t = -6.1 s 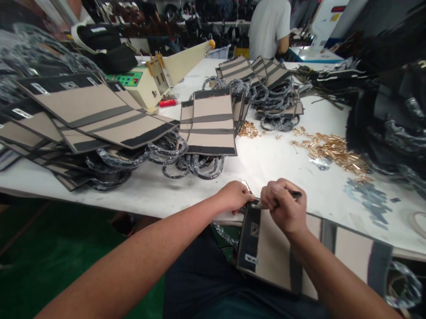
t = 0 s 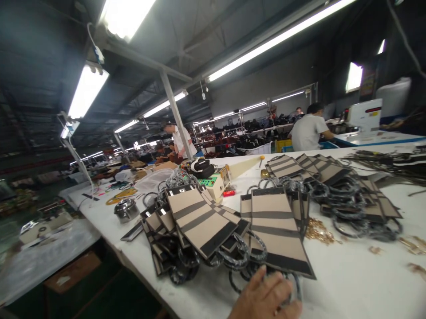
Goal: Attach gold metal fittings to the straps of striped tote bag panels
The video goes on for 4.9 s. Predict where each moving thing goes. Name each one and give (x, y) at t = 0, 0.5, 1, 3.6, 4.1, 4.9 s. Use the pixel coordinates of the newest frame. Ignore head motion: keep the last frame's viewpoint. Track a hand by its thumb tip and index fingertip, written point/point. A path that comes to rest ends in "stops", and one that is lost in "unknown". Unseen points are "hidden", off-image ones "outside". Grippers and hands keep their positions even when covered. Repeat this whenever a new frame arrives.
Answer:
striped tote bag panel: (200, 222) (197, 223) (186, 206) (209, 204) stops
striped tote bag panel: (276, 229) (269, 230) (263, 231) hidden outside outside
dark-handled metal hand tool: hidden hidden (307, 253) hidden hidden outside
left hand: outside/(305, 298) (236, 275)/(233, 236) (215, 242)/(214, 216) unknown

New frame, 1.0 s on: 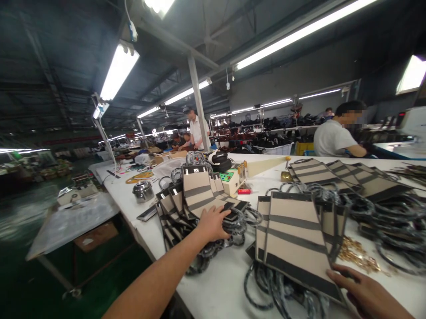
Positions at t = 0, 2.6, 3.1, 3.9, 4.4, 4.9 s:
striped tote bag panel: (205, 197) (229, 197) stops
striped tote bag panel: (294, 239) hidden hidden outside outside hidden

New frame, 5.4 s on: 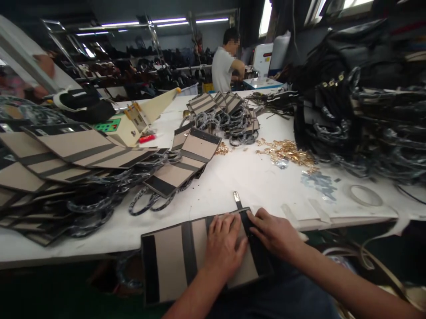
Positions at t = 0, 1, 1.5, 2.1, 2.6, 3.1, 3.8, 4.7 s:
striped tote bag panel: (203, 255) (201, 245) (200, 256) (198, 252) (196, 249) (205, 259) (205, 257) (211, 258)
dark-handled metal hand tool: hidden hidden (309, 185) (304, 181) (301, 180) (248, 208) stops
right hand: (255, 227)/(246, 213) (249, 223)/(247, 216) (301, 185)/(299, 185) (300, 184)/(297, 185) (293, 185)/(291, 188) (244, 217)/(240, 218) (244, 216)/(242, 216) (245, 216)/(245, 215)

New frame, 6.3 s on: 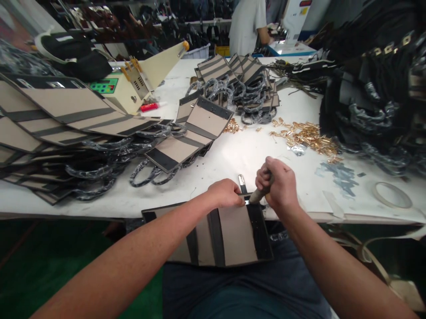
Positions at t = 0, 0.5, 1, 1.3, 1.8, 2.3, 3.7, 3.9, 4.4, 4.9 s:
striped tote bag panel: (212, 235) (208, 237) (208, 236) (208, 235) (208, 237) (210, 234) (205, 228) stops
dark-handled metal hand tool: (261, 190) (258, 193) (251, 190) (253, 195) (260, 194) (266, 199) (268, 218) (268, 218) (264, 219) (264, 215)
right hand: (265, 158)/(268, 175) (248, 172)/(254, 193) (234, 180)/(245, 200) (248, 181)/(254, 203) (255, 175)/(262, 196) (254, 203)/(256, 189) (263, 220)/(256, 214) (260, 221)/(256, 214) (260, 220)/(261, 220) (257, 215)/(262, 221)

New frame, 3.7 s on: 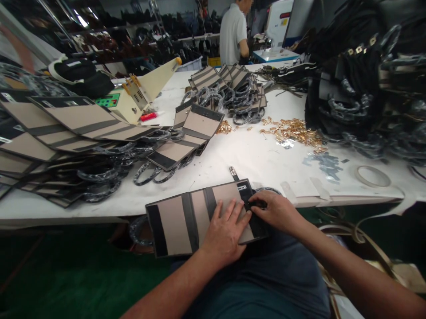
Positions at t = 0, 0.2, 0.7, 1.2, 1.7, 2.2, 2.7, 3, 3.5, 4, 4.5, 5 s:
striped tote bag panel: (203, 218) (201, 217) (202, 218) (201, 219) (194, 221) (197, 207) (202, 219) (202, 220) (204, 219) stops
dark-handled metal hand tool: (260, 205) (259, 204) (256, 206) (255, 203) (252, 202) (291, 145) (296, 137) (263, 184) (251, 197) (249, 199) (268, 186) (263, 193)
small metal backing plate: hidden hidden hidden hidden hidden hidden (285, 142) (252, 195) (246, 210) (245, 208) (246, 208) (248, 207)
left hand: (248, 242)/(251, 212) (248, 242)/(251, 210) (248, 244)/(250, 213) (249, 244)/(251, 210) (248, 241)/(248, 210) (241, 219)/(244, 211) (248, 242)/(248, 211) stops
right hand: (255, 207)/(249, 202) (252, 207)/(249, 202) (252, 207)/(253, 208) (249, 203)/(254, 207) (248, 202)/(250, 206) (285, 146)/(285, 147) (286, 145)/(287, 146) (255, 190)/(254, 192) (248, 204)/(244, 206) (247, 204)/(243, 206) (254, 180)/(258, 189) (280, 165)/(281, 180)

